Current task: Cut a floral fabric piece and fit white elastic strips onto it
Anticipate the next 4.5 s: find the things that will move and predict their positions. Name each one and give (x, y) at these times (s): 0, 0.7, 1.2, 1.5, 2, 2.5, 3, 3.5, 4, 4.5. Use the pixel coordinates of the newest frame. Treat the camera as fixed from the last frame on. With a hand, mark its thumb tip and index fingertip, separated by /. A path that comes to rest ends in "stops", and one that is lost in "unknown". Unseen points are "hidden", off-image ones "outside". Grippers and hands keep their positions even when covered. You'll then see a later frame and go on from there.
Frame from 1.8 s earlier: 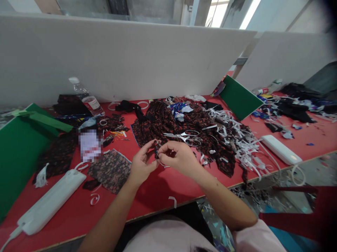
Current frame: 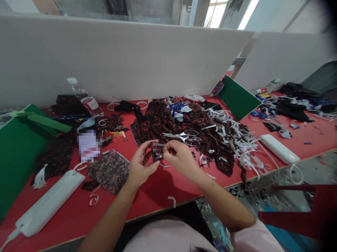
folded dark floral fabric piece: (158, 152) (149, 151) (157, 159) (160, 168) (172, 177) (164, 173) stops
left hand: (159, 161)/(153, 142) (137, 160)/(130, 139) (145, 166)/(140, 149) (150, 177)/(145, 158) (148, 174)/(150, 166) (141, 176)/(143, 170) (147, 178)/(146, 168) (144, 174)/(146, 169) (136, 156)/(135, 161) (120, 184)/(121, 178)
right hand: (167, 153)/(166, 155) (225, 145)/(219, 142) (204, 148)/(203, 137) (177, 182)/(173, 155) (186, 186)/(181, 163) (174, 182)/(171, 160) (175, 182)/(171, 161) (175, 183)/(171, 164) (179, 171)/(175, 166) (165, 157)/(161, 159)

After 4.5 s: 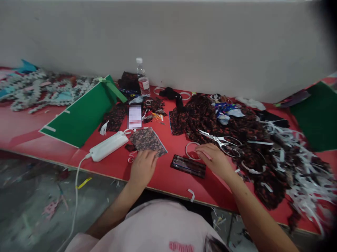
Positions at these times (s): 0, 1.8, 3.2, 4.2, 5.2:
folded dark floral fabric piece: (188, 166) (188, 166) (188, 166) (199, 170) (200, 169)
curled white scrap strip: hidden (226, 88) (203, 131) hidden hidden
left hand: (154, 157)/(154, 153) (181, 141)/(182, 139) (180, 132)/(185, 128) (198, 165)/(194, 167) (196, 163)/(192, 165)
right hand: (199, 153)/(194, 153) (233, 92)/(233, 94) (214, 128)/(213, 133) (212, 174)/(209, 173) (213, 176)/(207, 173)

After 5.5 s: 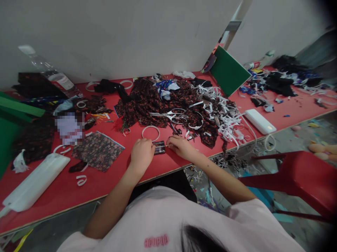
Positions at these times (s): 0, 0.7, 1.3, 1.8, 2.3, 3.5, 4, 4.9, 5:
folded dark floral fabric piece: (158, 148) (153, 148) (148, 151) (145, 156) stops
thin coil of white strip: (151, 133) (151, 133) (149, 132) (160, 136) (163, 138) (168, 137) stops
short white elastic strip: hidden hidden hidden (156, 138) (158, 131) (153, 138) stops
left hand: (152, 145)/(151, 147) (147, 151)/(146, 143) (145, 160)/(143, 151) (151, 137)/(152, 137) (149, 133)/(149, 136) (147, 137)/(147, 140) (146, 137)/(146, 140) (141, 134)/(141, 135) (143, 134)/(144, 135)
right hand: (170, 146)/(166, 146) (172, 147)/(165, 147) (152, 137)/(153, 139) (163, 137)/(162, 140) (163, 131)/(162, 133) (160, 142)/(160, 143) (158, 143)/(159, 144) (158, 146)/(158, 146) (157, 146)/(157, 146)

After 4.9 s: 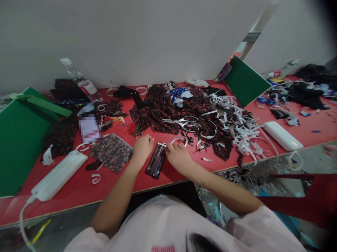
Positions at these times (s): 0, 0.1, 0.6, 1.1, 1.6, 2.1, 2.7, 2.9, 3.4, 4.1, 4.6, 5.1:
folded dark floral fabric piece: (156, 160) (156, 161) (156, 161) (165, 163) (166, 162) (162, 164) (165, 151) (167, 147) (171, 157) (162, 173) (155, 160) hidden
thin coil of white strip: (179, 143) (179, 143) (180, 145) hidden hidden hidden hidden (189, 150) (192, 151) (187, 150) (184, 149) (181, 154)
short white elastic strip: (162, 144) (162, 144) (166, 146) (170, 143) (165, 142) (164, 142) (150, 142) (149, 141) (152, 156) (146, 186) (151, 180) hidden
short white elastic strip: hidden hidden hidden hidden hidden hidden hidden hidden (185, 145) (173, 146) (175, 142) (172, 148)
left hand: (153, 139)/(153, 140) (155, 139)/(155, 140) (169, 144)/(164, 148) (172, 146)/(167, 148) (167, 145)/(166, 146) (165, 145)/(164, 147) (155, 138)/(155, 139) (155, 137)/(153, 137) (131, 136)/(131, 135) (172, 154)/(181, 163) (153, 144)/(162, 144) unknown
right hand: (169, 152)/(168, 152) (168, 153)/(168, 153) (172, 154)/(169, 150) (179, 146)/(174, 142) (173, 141)/(171, 140) (172, 144)/(168, 141) (198, 133)/(194, 134) (184, 143)/(185, 149) (188, 149)/(189, 153) (178, 153)/(174, 152) (182, 144)/(178, 144) (176, 148)/(174, 150)

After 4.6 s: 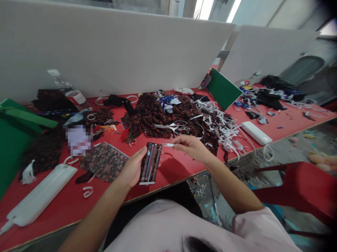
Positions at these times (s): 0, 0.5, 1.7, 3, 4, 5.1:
folded dark floral fabric piece: (151, 164) hidden (155, 163) (161, 172) (152, 166) (143, 150)
thin coil of white strip: (176, 150) (174, 155) (172, 155) (175, 160) hidden (162, 150)
short white elastic strip: (147, 183) hidden (153, 183) (166, 190) (162, 182) (147, 169)
short white elastic strip: (168, 145) (166, 150) (158, 152) (158, 155) hidden (139, 132)
short white elastic strip: hidden hidden hidden hidden (183, 138) (161, 146)
right hand: (175, 146)/(171, 146) (169, 150)/(167, 152) (168, 155)/(159, 148) (167, 153)/(165, 154) (176, 145)/(172, 142) (166, 147)/(164, 143)

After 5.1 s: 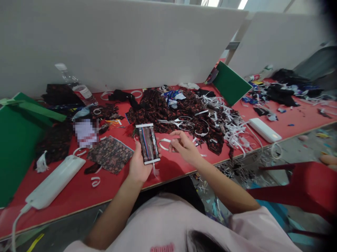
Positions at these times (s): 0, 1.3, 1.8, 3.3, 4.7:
folded dark floral fabric piece: (148, 143) (154, 144) (153, 145) (150, 145) (152, 151)
short white elastic strip: (152, 162) (156, 162) (155, 162) (156, 165) (156, 171)
short white elastic strip: (144, 125) (154, 128) (153, 128) (147, 126) (148, 133)
short white elastic strip: (166, 140) (152, 145) (151, 146) (150, 146) (157, 151)
left hand: (141, 140)/(155, 138) (145, 144)/(157, 148) (147, 148)/(151, 146) (143, 148)/(151, 149) (159, 150)/(154, 143)
right hand: (171, 141)/(169, 137) (156, 144)/(156, 147) (156, 144)/(156, 148) (159, 144)/(161, 144) (159, 150)/(162, 149)

